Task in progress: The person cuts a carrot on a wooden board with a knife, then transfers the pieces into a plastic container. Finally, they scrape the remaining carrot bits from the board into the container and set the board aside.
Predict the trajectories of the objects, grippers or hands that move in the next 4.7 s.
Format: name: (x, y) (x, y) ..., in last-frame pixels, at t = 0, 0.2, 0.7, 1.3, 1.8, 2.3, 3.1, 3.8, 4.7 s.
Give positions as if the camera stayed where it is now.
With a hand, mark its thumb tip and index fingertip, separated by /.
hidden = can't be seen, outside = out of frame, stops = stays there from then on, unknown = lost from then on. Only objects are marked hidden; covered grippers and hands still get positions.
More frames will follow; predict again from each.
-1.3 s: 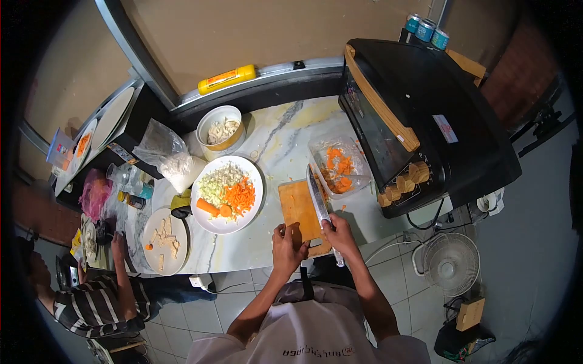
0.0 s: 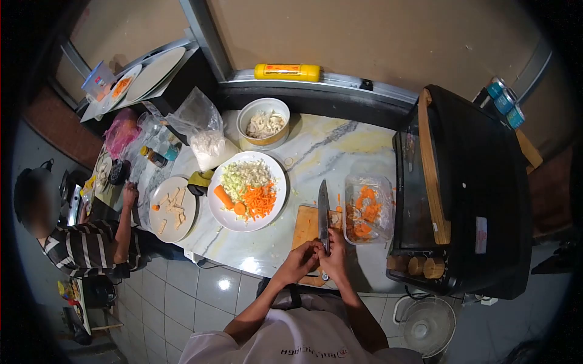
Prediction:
steel kitchen knife: (324, 227) (317, 221) (267, 142) stops
clear plastic container with carrot scraps: (368, 209) (368, 209) (368, 209) (368, 209) (368, 209) (368, 209) (372, 218) (360, 245) (357, 255)
left hand: (318, 256)/(321, 245) (307, 245)/(309, 235) (282, 226)/(286, 220) (289, 217)/(293, 213) (294, 226)/(299, 222) (306, 254)/(300, 226) (303, 271)/(286, 235) (297, 259)/(302, 239) (289, 253)/(294, 235)
right hand: (321, 246)/(327, 230) (315, 237)/(319, 225) (271, 145)/(269, 142) (271, 134)/(277, 138) (282, 161)/(287, 159) (368, 248)/(359, 260) (379, 252)/(366, 259) (370, 286)/(356, 287) (361, 295)/(346, 295)

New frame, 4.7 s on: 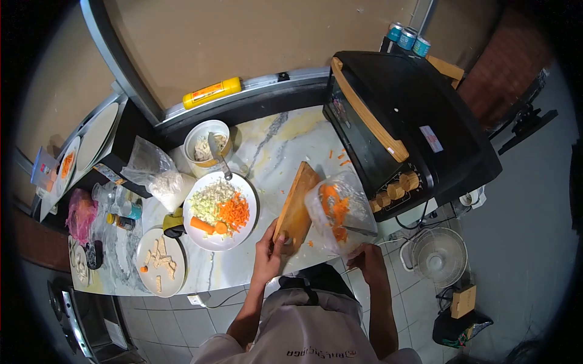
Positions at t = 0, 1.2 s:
wooden cutting board: (296, 208) (253, 179)
left hand: (284, 236)/(281, 219) (225, 213)/(221, 198)

